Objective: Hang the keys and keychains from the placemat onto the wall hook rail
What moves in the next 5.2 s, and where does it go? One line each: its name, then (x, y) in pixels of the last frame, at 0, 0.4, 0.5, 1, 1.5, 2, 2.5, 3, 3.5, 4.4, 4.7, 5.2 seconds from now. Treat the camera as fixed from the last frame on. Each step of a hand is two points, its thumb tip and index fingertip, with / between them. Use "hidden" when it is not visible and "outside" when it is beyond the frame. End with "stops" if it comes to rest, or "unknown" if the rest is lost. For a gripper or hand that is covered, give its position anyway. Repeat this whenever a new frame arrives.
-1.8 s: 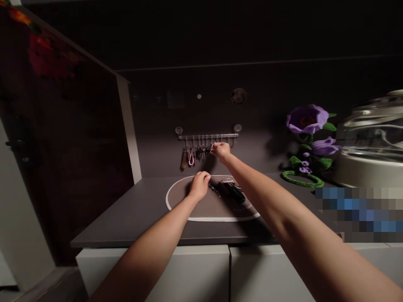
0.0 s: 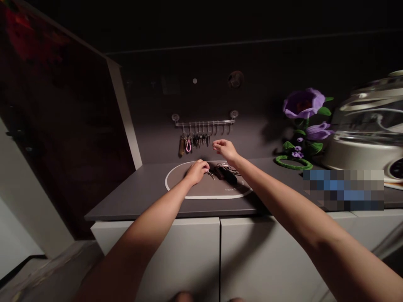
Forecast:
silver key bunch on ring: (211, 174) (211, 174) (211, 174) (211, 174) (210, 174) (208, 169) (207, 166) (204, 164) (205, 161) (208, 157) (212, 145) (214, 139)
left hand: (207, 170)/(210, 170) (207, 173)/(211, 173) (207, 173)/(211, 172) (206, 172)/(208, 173) (206, 168)/(207, 169) (206, 163)/(206, 164) (206, 159)/(204, 160) (204, 154)/(202, 156) (203, 152)/(201, 154) (208, 156)/(205, 156) (209, 159)/(207, 160) (209, 163)/(209, 165)
right hand: (214, 145)/(213, 144) (218, 163)/(216, 163) (217, 165)/(215, 164) (216, 166)/(214, 166) (216, 167)/(213, 167) (215, 166)/(212, 166) (213, 166)/(211, 166) (210, 162)/(209, 161) (208, 159)/(208, 160) (210, 145)/(211, 148) (213, 135)/(215, 139) (216, 129)/(215, 132)

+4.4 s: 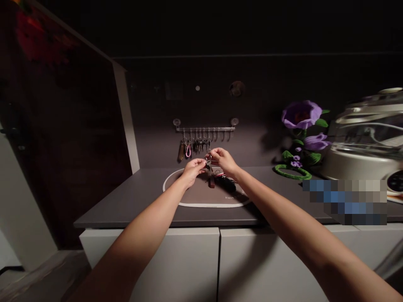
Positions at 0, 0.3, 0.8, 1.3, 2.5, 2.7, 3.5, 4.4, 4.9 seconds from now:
silver key bunch on ring: (208, 163) (212, 151) (214, 145) (213, 147) stops
keychain with dark brown leather strap: (211, 182) (211, 182) (211, 182) (211, 182) (211, 182) (211, 182) (211, 182) (214, 177) (209, 171)
left hand: (208, 161)/(205, 162) (209, 165)/(207, 167) (208, 169)/(209, 171) (208, 170)/(208, 171) (208, 172)/(210, 172) (208, 173)/(211, 172) (213, 170)/(215, 170) (210, 181)/(209, 174) (206, 169)/(206, 166)
right hand: (210, 151)/(212, 154) (214, 141)/(215, 145) (217, 136)/(215, 138) (215, 138)/(215, 141) (216, 146)/(215, 142) (217, 148)/(216, 144) (227, 166)/(224, 163) (225, 170)/(221, 167) (225, 170)/(221, 166)

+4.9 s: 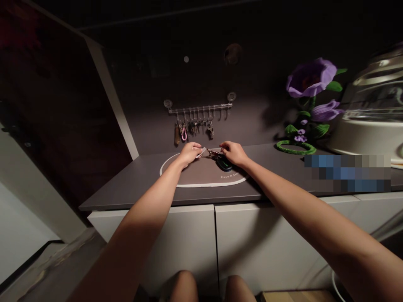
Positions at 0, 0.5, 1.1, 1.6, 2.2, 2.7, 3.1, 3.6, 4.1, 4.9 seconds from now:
keychain with dark brown leather strap: (203, 152) (199, 145) (198, 140) (201, 139) (200, 138) (206, 146) (215, 149) (216, 135) (215, 132) (213, 127)
left hand: (203, 151)/(202, 147) (200, 142)/(200, 140) (196, 134)/(198, 132) (200, 136)/(202, 132) (197, 136)/(199, 132) (202, 146)/(203, 143) (217, 155)/(216, 150) (210, 146)/(212, 149) stops
right hand: (223, 150)/(218, 146) (222, 150)/(217, 147) (213, 148)/(211, 147) (209, 147)/(210, 145) (214, 142)/(213, 143) (221, 136)/(220, 138) (224, 132)/(223, 136) (223, 118)/(223, 125) unknown

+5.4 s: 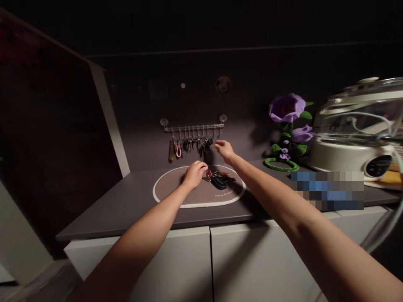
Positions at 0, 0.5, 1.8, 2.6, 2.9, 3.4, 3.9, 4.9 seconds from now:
black car fob with keys: (218, 180) (218, 181) (211, 166) (203, 158) (202, 158) (207, 163) (213, 164) (216, 146)
left hand: (206, 167)/(208, 169) (213, 181)/(217, 179) (207, 165)/(209, 170) (199, 157)/(203, 158) (198, 157)/(202, 157) (203, 163)/(204, 161) (210, 172)/(210, 163) (206, 163)/(208, 167)
right hand: (214, 145)/(214, 142) (223, 163)/(222, 161) (222, 168)/(218, 166) (215, 169)/(214, 168) (215, 167)/(214, 167) (219, 161)/(218, 164) (220, 152)/(221, 155) (219, 130)/(219, 136)

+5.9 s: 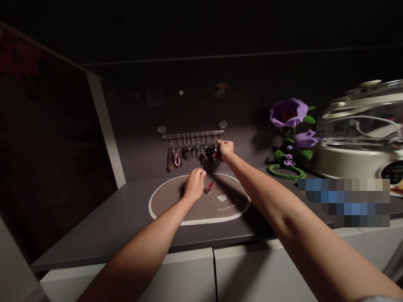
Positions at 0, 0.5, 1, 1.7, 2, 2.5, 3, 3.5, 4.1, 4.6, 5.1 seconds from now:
key with red tag: (210, 187) (210, 187) (210, 187) (210, 186) (211, 187) (208, 184) (207, 182) (211, 181) (228, 155) (223, 145) (224, 148)
left hand: (204, 172)/(206, 177) (203, 172)/(206, 177) (203, 176)/(206, 178) (208, 188)/(207, 189) (208, 188)/(208, 190) (204, 178)/(205, 181) (204, 174)/(205, 176) stops
right hand: (218, 140)/(217, 143) (218, 142)/(217, 144) (218, 154)/(218, 146) (216, 185)/(214, 184) (216, 185)/(213, 184) (212, 183)/(210, 183) (210, 178)/(209, 179) (211, 175)/(212, 176) (228, 143)/(228, 147) (225, 137)/(224, 139) (225, 142)/(223, 144)

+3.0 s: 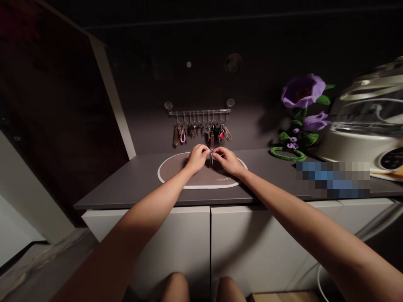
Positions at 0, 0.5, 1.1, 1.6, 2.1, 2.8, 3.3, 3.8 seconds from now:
key with red tag: (211, 157) (214, 156) (233, 134) (229, 125) (230, 128) stops
left hand: (208, 150)/(209, 152) (210, 150)/(211, 152) (209, 151)/(210, 155) (208, 151)/(209, 153) (207, 151)/(208, 153) (211, 154)/(202, 135) (191, 168)/(177, 139) (185, 147)/(174, 134)
right hand: (213, 154)/(212, 154) (215, 151)/(216, 152) (234, 122)/(234, 127) (232, 116)/(231, 118) (232, 122)/(229, 124) (223, 140)/(228, 129) (210, 164)/(221, 138) (219, 140)/(230, 125)

